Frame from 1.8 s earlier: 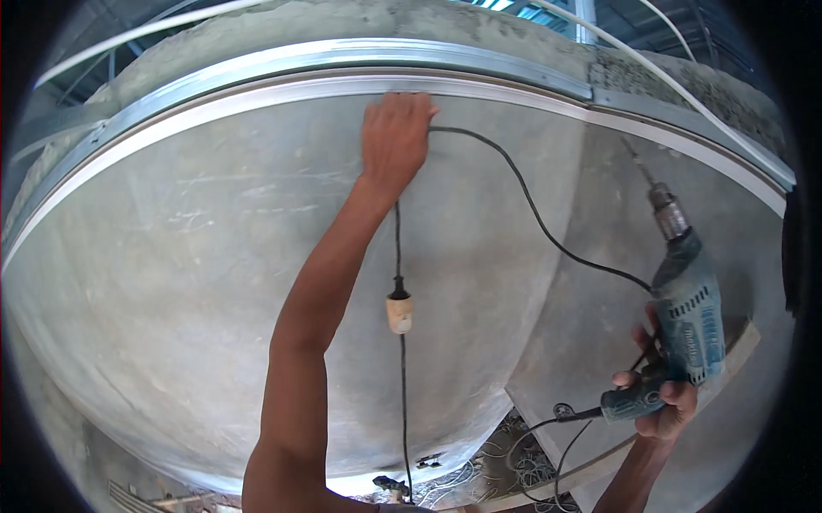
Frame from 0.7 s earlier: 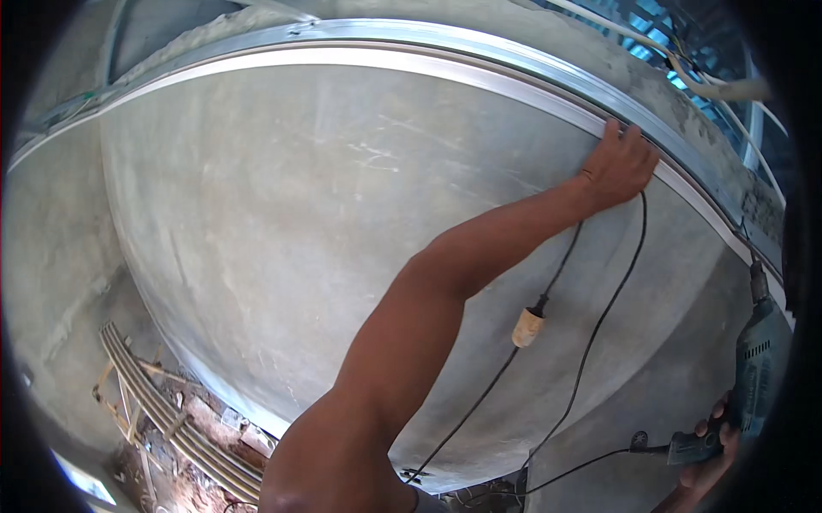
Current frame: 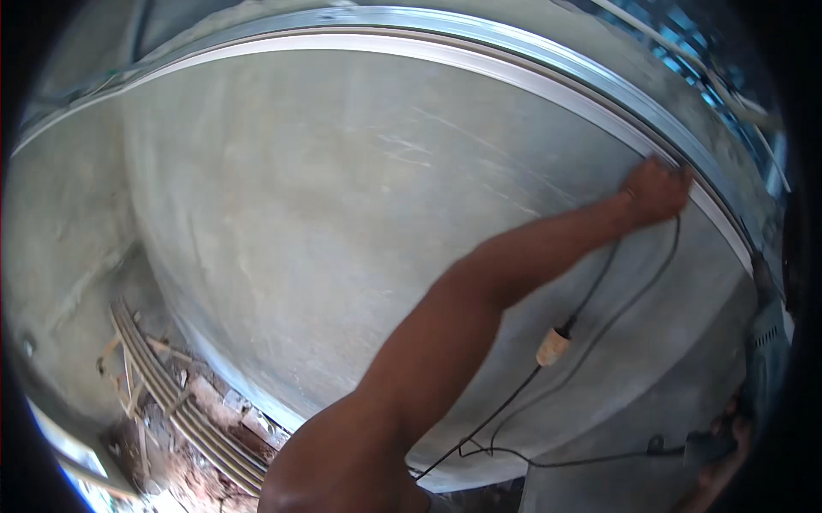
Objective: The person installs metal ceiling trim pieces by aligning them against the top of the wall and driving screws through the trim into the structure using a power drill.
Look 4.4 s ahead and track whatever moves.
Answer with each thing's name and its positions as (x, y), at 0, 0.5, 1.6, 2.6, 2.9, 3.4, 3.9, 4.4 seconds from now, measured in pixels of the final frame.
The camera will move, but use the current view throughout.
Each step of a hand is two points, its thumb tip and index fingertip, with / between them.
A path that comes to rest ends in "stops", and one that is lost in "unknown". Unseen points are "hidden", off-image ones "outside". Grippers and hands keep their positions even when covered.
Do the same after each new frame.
teal Makita power drill: (763, 366) (768, 325) (772, 302) (784, 274) (783, 259) hidden hidden hidden
black power cord with cream socket: (555, 344) (537, 350) (547, 351) (540, 354) (544, 357) (534, 357) (548, 354) (411, 308)
left hand: (675, 183)/(674, 163) (665, 188)/(655, 162) (664, 178)/(654, 161) (679, 164)/(670, 144) (683, 156)/(672, 142) (686, 155)/(671, 146) (690, 149)/(688, 138) (586, 95)/(584, 73)
right hand: (739, 411)/(747, 379) (758, 375)/(761, 344) (768, 346)/(766, 317) unknown

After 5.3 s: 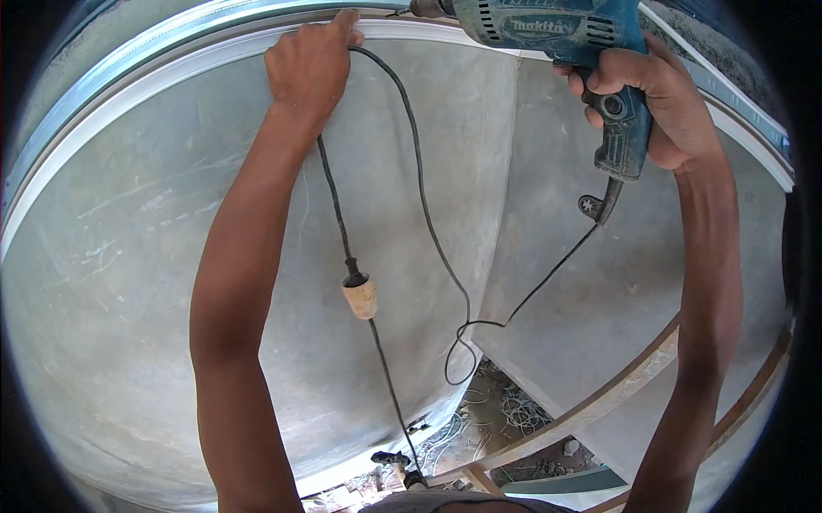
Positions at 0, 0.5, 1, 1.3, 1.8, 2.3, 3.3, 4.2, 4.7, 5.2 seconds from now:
teal Makita power drill: (559, 26) (554, 24) (549, 16) (540, 14) (545, 25) (543, 42) (532, 34) (620, 25) (595, 9) outside
black power cord with cream socket: (360, 294) (365, 308) (371, 306) (377, 300) (376, 304) (377, 303) (507, 318) (504, 276) (525, 267) (542, 266)
left hand: (351, 33)/(345, 15) (368, 34)/(363, 16) (377, 35)/(369, 21) (372, 32)/(367, 19) (366, 37)/(364, 18) (366, 41)/(365, 21) (509, 121)/(484, 104) (514, 72)/(502, 61) (493, 62)/(508, 77) (489, 58)/(500, 57)
right hand: (596, 74)/(559, 47) (596, 79)/(567, 56) (596, 77)/(560, 30) (589, 74)/(560, 25) (585, 66)/(567, 32) (580, 69)/(559, 35) (569, 68)/(546, 40) (660, 68)/(626, 44) (635, 52)/(600, 36) (651, 53)/(609, 30)

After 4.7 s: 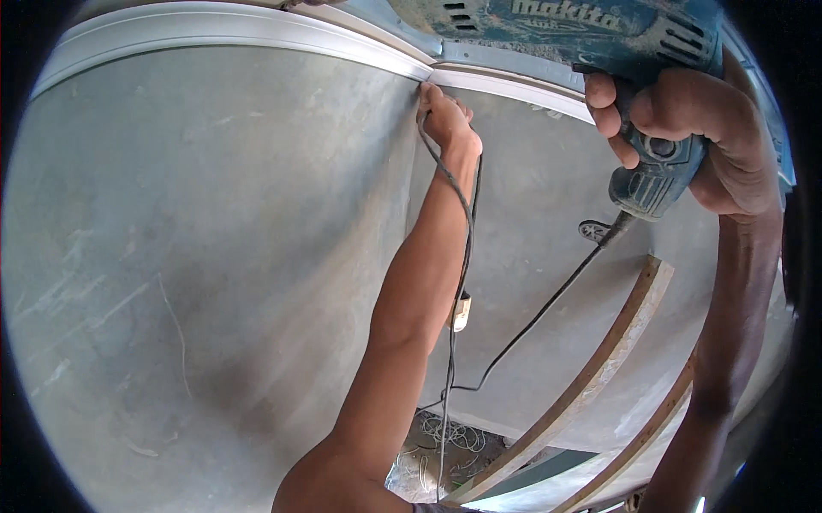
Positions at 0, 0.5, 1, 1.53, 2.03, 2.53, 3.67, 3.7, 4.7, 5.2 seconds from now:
teal Makita power drill: (604, 28) (631, 18) (622, 11) (632, 14) (561, 13) (589, 27) (575, 6) (551, 2) (569, 46) (550, 40)
black power cord with cream socket: (460, 310) (478, 307) (472, 201) (472, 291) (469, 294) (466, 295) (401, 409) (392, 414) (379, 427) (377, 423)
left hand: (424, 82)/(441, 99) (420, 77)/(432, 76) (422, 64)/(432, 85) (414, 66)/(423, 84) (411, 68)/(424, 85) (413, 68)/(426, 88) (232, 115)/(217, 133) (192, 100)/(186, 124) (168, 25)/(116, 67) (173, 22)/(120, 59)
right hand: (650, 90)/(599, 61) (678, 98)/(619, 57) (672, 88)/(607, 42) (659, 81)/(581, 19) (631, 79)/(566, 21) (652, 96)/(589, 26) (618, 79)/(558, 14) (621, 77)/(562, 13) (656, 137)/(581, 34) (619, 128)/(563, 25)

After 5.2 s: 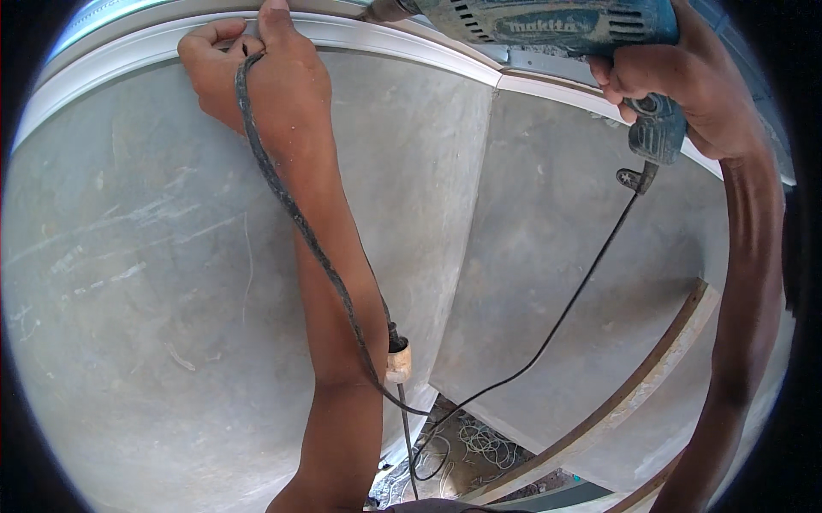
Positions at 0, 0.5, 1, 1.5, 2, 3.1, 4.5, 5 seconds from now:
teal Makita power drill: (565, 23) (544, 6) (480, 32) (470, 31) (466, 26) (464, 31) (470, 23) (472, 28)
black power cord with cream socket: (398, 359) (393, 366) (348, 375) (339, 373) (341, 372) (339, 371) (330, 377) (332, 376)
left hand: (282, 0)/(236, 21) (272, 10)/(254, 22) (308, 49)/(275, 64) (309, 46)/(279, 66) (308, 44)/(277, 63) (310, 45)/(277, 64) (307, 55)/(270, 66) (309, 58)/(275, 67)
right hand: (621, 87)/(585, 14) (593, 75)/outside (540, 82)/(540, 19) (545, 78)/(529, 35) (542, 69)/(509, 18) (544, 81)/outside (543, 66)/(500, 7) (541, 77)/(504, 14)

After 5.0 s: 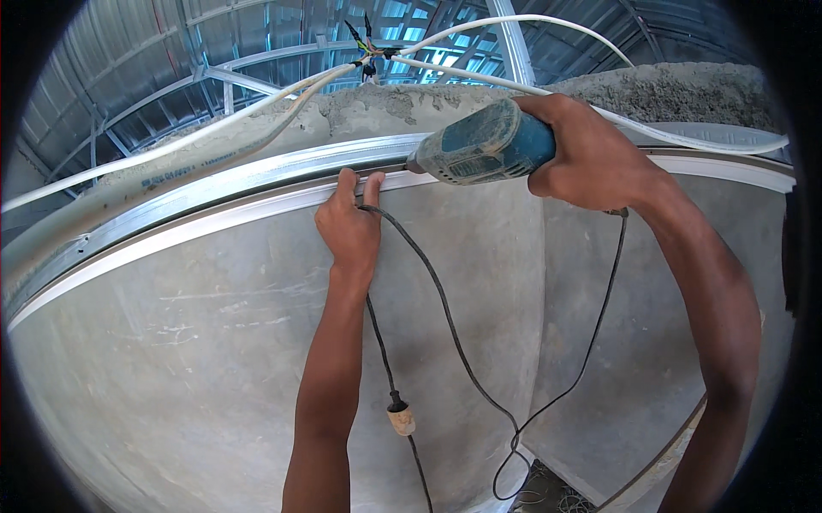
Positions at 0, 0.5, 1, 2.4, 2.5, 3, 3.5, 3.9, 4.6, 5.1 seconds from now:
teal Makita power drill: (485, 144) (486, 142) (492, 144) (601, 336) (600, 349) (571, 405) (573, 427) (567, 437) (571, 436) (574, 433)
black power cord with cream socket: (401, 417) (405, 415) (438, 418) (440, 495) (440, 507) stops
small dark screw: hidden hidden hidden (411, 274) (425, 287) (437, 309) (439, 337) (431, 349) (436, 352) (441, 346)
left hand: (381, 172)/(356, 179) (395, 177)/(377, 166) (415, 175)/(397, 166) (421, 269)/(411, 267) (428, 282)/(422, 281) (435, 305)/(436, 300) (437, 331)/(444, 333) (422, 335)/(422, 343) (428, 344)/(428, 348) (428, 337)/(433, 336)
right hand: (543, 172)/(509, 121) (546, 171)/(513, 120) (547, 172)/(516, 121) (601, 408)/(595, 354) (598, 419)/(597, 367) (576, 453)/(597, 382) (613, 456)/(596, 406) (619, 456)/(594, 409) (617, 460)/(588, 417) (637, 447)/(602, 407)

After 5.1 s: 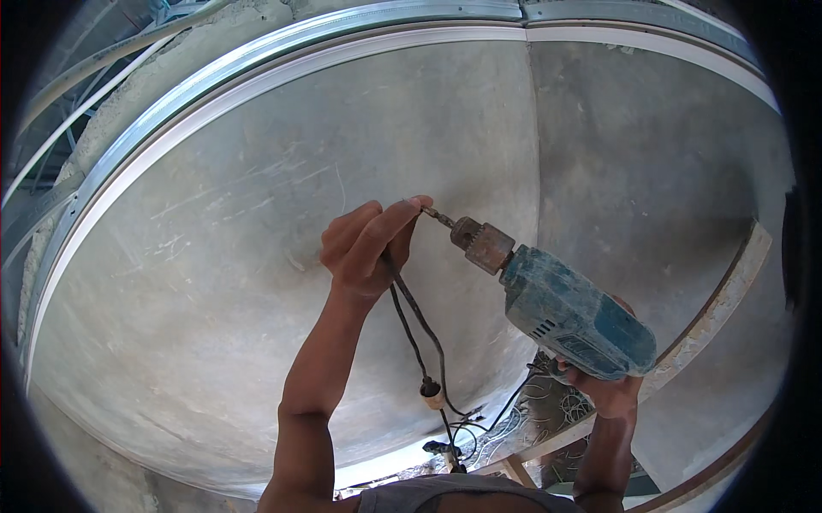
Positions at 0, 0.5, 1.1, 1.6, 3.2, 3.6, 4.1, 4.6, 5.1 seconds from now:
teal Makita power drill: (573, 315) (579, 313) (578, 318) (586, 326) (487, 401) (492, 404) (497, 403) (510, 395) (508, 399)
black power cord with cream socket: (432, 394) (438, 391) (445, 386) (443, 382) (423, 402) (427, 399) (452, 384) (457, 385) (462, 387)
small dark screw: (421, 206) (433, 203) (441, 209) (458, 228) hidden hidden hidden hidden hidden
left hand: (408, 199)/(410, 195) (425, 200)/(421, 193) (437, 201)/(435, 195) (436, 239)/(457, 212) (464, 377)/(476, 372) (489, 386)/(493, 378) (503, 400)/(507, 379) (512, 396)/(515, 375) (510, 398)/(513, 377)
right hand: (639, 345)/(603, 291) (630, 340)/(606, 291) (589, 362)/(599, 299) (586, 379)/(606, 310) (529, 22)/(520, 10) (527, 19)/(526, 12) (544, 24)/(530, 11) (549, 22)/(549, 20) (559, 33)/(550, 25)

